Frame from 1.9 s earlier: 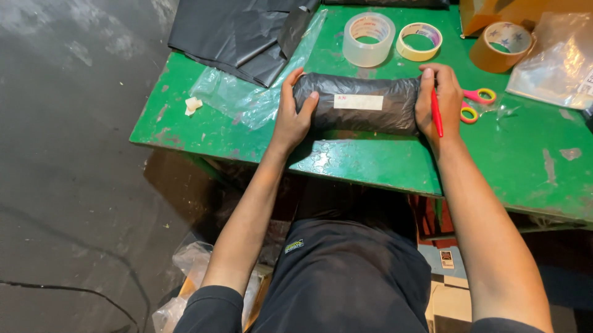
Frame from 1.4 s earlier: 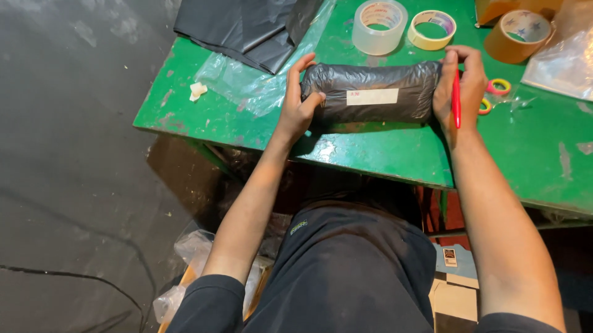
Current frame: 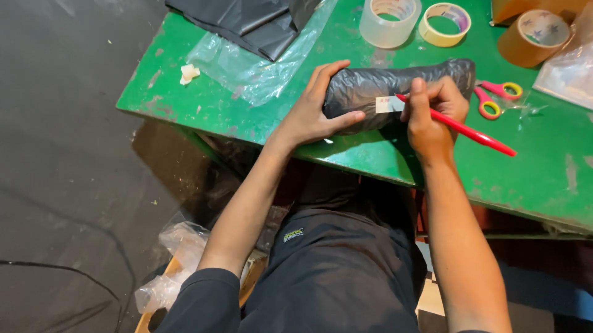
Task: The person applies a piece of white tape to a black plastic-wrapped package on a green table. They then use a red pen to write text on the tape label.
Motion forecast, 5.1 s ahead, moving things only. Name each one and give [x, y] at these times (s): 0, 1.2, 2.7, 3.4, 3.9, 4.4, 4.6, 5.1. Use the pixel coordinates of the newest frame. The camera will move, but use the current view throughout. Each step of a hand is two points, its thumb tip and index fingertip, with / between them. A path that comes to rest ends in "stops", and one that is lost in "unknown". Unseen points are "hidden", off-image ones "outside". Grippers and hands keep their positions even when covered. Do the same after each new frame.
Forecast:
red pen: [457, 126] [455, 124] [449, 126] [479, 136] [435, 138] stops
left hand: [361, 119]/[348, 64] [359, 118]/[347, 66] [360, 119]/[347, 67] [360, 118]/[348, 69] [355, 107]/[349, 65] [397, 120]/[378, 73] [392, 123]/[367, 74] [381, 130]/[365, 81]
right hand: [420, 79]/[415, 101] [422, 84]/[427, 117] [416, 87]/[417, 118] [469, 90]/[457, 94] [428, 105]/[424, 90] [419, 110]/[422, 95] [419, 110]/[421, 96] [418, 115]/[418, 97]

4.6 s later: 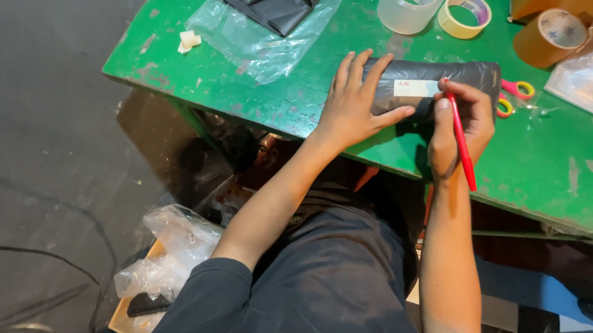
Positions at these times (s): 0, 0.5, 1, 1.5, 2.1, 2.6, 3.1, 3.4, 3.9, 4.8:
black plastic-wrapped package with white label: [423, 90] [422, 92] [422, 94] [426, 98] [424, 104] stops
red pen: [460, 135] [457, 134] [456, 134] [485, 141] [498, 108] [493, 105] [492, 104] [491, 102] [491, 100] [493, 98]
left hand: [409, 113]/[388, 58] [398, 120]/[387, 65] [396, 122]/[386, 66] [399, 126]/[391, 73] [402, 123]/[390, 75] stops
right hand: [446, 100]/[449, 86] [444, 106]/[446, 86] [441, 104]/[446, 86] [478, 84]/[460, 94] [453, 62]/[429, 96] [453, 62]/[429, 93] [449, 61]/[424, 94] [447, 62]/[426, 95] [446, 61]/[425, 94] [447, 60]/[431, 95]

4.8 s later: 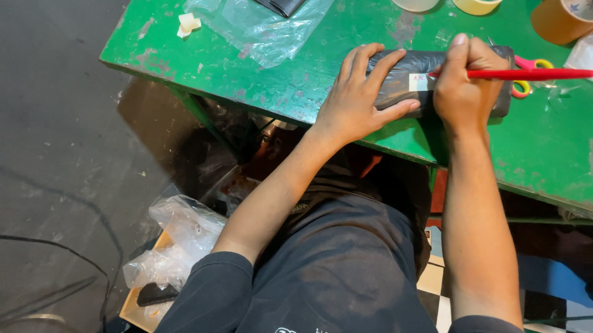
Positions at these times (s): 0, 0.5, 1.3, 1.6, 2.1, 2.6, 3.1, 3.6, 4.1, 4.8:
red pen: [512, 74] [513, 80] [509, 75] [509, 74] [507, 73] [507, 73] [505, 73] [506, 77] [507, 73] [501, 112]
right hand: [463, 34]/[444, 74] [472, 38]/[445, 74] [461, 39]/[445, 77] [463, 36]/[444, 76] [462, 37]/[448, 76] [466, 37]/[451, 76] [467, 36]/[447, 74] [474, 37]/[449, 71] [473, 34]/[448, 70] [498, 63]/[490, 71]

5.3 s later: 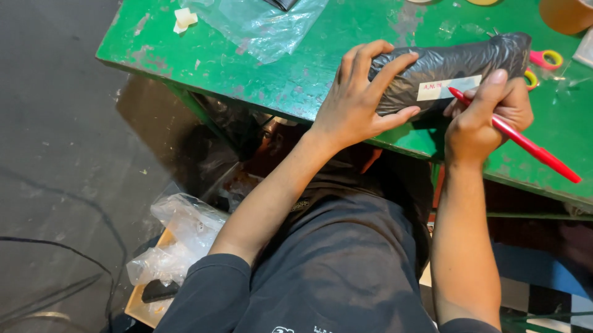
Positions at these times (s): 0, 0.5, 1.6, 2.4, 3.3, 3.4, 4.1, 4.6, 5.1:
red pen: [514, 135] [508, 128] [515, 123] [511, 122] [517, 122] [517, 123] [516, 122] [519, 121] [521, 119]
right hand: [503, 74]/[475, 102] [497, 69]/[473, 97] [496, 68]/[477, 98] [492, 67]/[470, 95] [499, 66]/[476, 97] stops

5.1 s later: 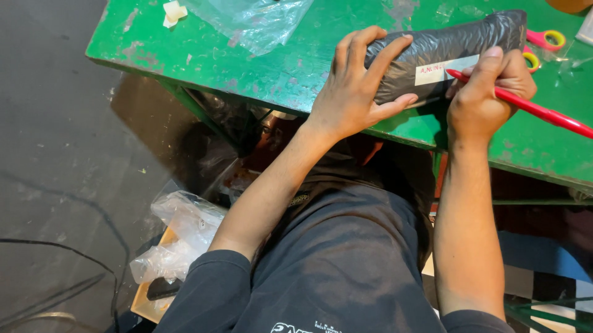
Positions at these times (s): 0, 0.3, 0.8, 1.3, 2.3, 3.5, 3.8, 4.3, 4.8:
red pen: [521, 103] [518, 103] [522, 106] [534, 93] [523, 79] [525, 79] stops
right hand: [498, 48]/[475, 81] [498, 48]/[473, 80] [503, 49]/[480, 80] [537, 28]/[506, 44] [496, 30]/[472, 69] [491, 30]/[469, 67] [489, 31]/[485, 77] [495, 29]/[478, 70] [504, 28]/[475, 63]

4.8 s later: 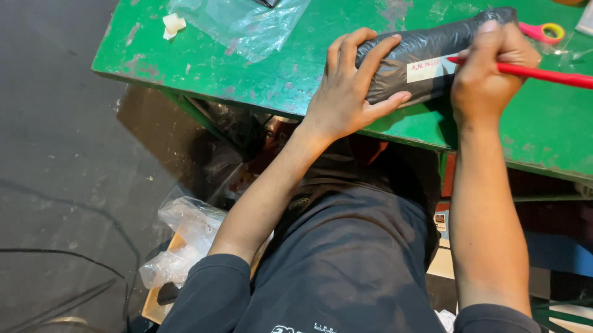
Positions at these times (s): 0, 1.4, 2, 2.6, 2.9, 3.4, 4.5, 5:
red pen: [523, 71] [523, 68] [522, 66] [543, 69] [541, 81] [547, 82] [540, 90] [508, 68]
left hand: [406, 94]/[394, 42] [406, 94]/[395, 42] [405, 93]/[394, 41] [405, 94]/[394, 43] [406, 93]/[395, 42] [406, 94]/[396, 41] [400, 82]/[393, 34] [404, 91]/[391, 34]
right hand: [494, 23]/[469, 59] [493, 23]/[465, 61] [492, 20]/[466, 59] [557, 23]/[505, 48] [532, 11]/[513, 36] [527, 15]/[507, 50] [510, 24]/[492, 59] [456, 20]/[434, 62]

